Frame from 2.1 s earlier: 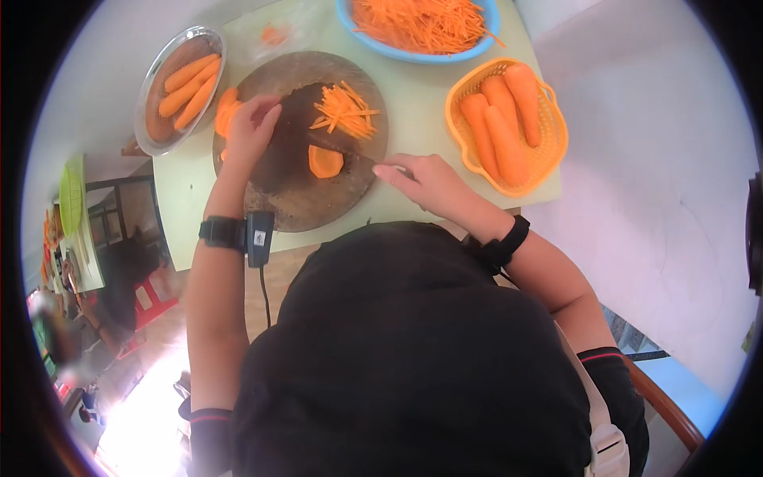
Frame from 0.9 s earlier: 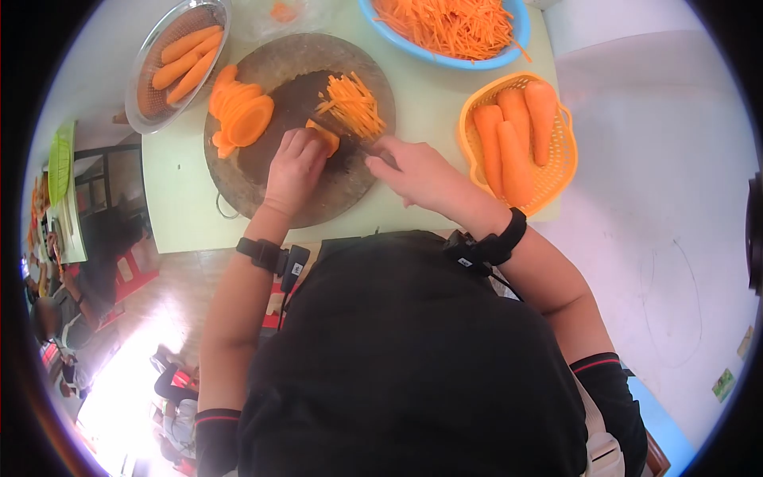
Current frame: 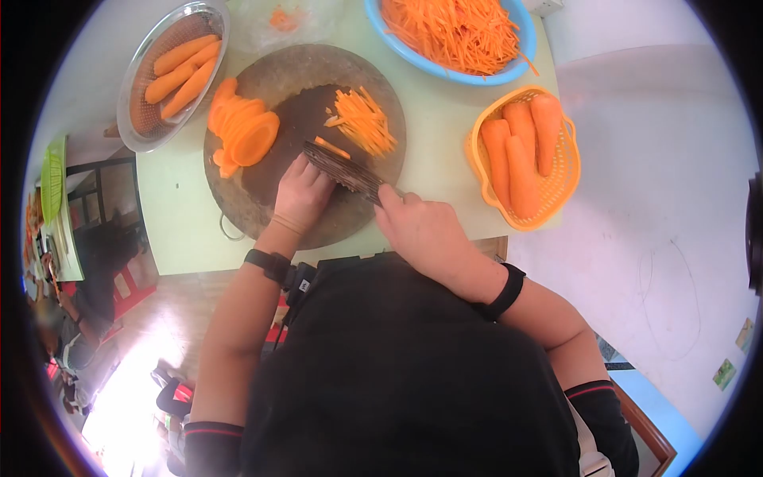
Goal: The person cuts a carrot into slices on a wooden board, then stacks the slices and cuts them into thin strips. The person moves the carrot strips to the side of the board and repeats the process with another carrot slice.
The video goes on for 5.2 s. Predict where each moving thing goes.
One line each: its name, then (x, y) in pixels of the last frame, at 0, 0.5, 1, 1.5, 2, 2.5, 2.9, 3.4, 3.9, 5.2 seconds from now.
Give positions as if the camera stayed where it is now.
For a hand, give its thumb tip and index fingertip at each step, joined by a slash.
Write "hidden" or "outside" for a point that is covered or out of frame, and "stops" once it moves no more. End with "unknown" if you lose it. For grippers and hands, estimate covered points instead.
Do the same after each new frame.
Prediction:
dark-bladed kitchen knife: (349, 174) (346, 170) (325, 154) (347, 166) (325, 155) (348, 170) (332, 159) (349, 168) (329, 156) (349, 136)
right hand: (379, 214)/(393, 202) (377, 213)/(389, 200) (357, 191)/(367, 181) (380, 204)/(392, 198) (355, 193)/(369, 184) (384, 203)/(394, 197) (362, 196)/(375, 190) (382, 200)/(396, 195) (359, 193)/(374, 187) (375, 173)/(387, 170)

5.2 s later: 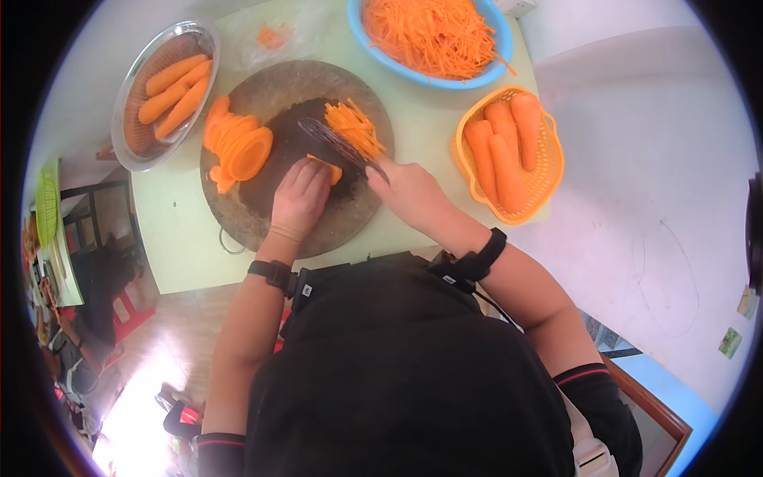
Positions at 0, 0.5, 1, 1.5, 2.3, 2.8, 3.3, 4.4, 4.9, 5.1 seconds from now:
dark-bladed kitchen knife: (341, 145) (340, 178) (333, 157) (335, 174) (336, 175) (328, 145) (335, 175) (336, 175) (329, 144) (330, 158)
right hand: (368, 179)/(378, 175) (373, 209)/(388, 201) (365, 185)/(378, 183) (366, 202)/(381, 197) (369, 201)/(384, 196) (361, 171)/(371, 170) (367, 199)/(382, 195) (369, 199)/(384, 196) (361, 172)/(372, 175) (363, 185)/(377, 186)

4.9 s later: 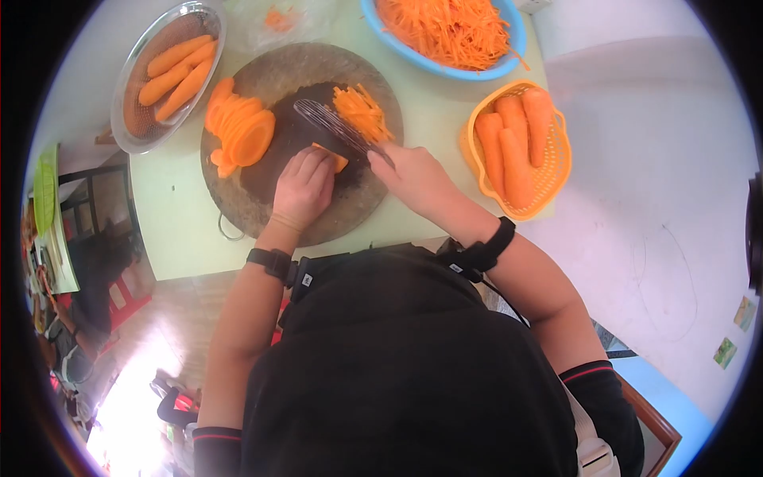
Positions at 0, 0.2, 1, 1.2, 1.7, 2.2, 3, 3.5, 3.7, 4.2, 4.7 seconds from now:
dark-bladed kitchen knife: (337, 129) (338, 143) (338, 151) (340, 157) (326, 151) (342, 152) (347, 132) (342, 161) (344, 164) (339, 138) (340, 158)
right hand: (370, 159)/(380, 162) (372, 172)/(385, 174) (373, 178)/(388, 177) (375, 183)/(391, 181) (358, 176)/(372, 172) (377, 181)/(392, 182) (374, 162)/(387, 173) (375, 192)/(392, 190) (375, 192)/(390, 191) (372, 168)/(384, 171) (371, 189)/(388, 189)

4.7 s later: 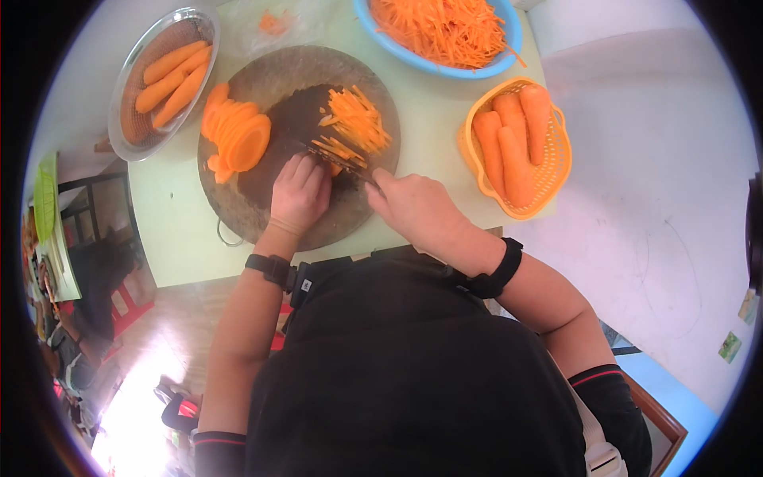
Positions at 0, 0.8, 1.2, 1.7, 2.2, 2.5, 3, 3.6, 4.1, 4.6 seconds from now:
dark-bladed kitchen knife: (336, 161) (337, 167) (316, 158) (331, 157) (319, 159) (334, 138) (335, 169) stops
right hand: (369, 192)/(385, 191) (369, 194)/(386, 194) (347, 182)/(363, 180) (365, 188)/(382, 189) (350, 184)/(368, 183) (365, 166)/(378, 173) (369, 198)/(386, 195) (369, 192)/(388, 191) unknown

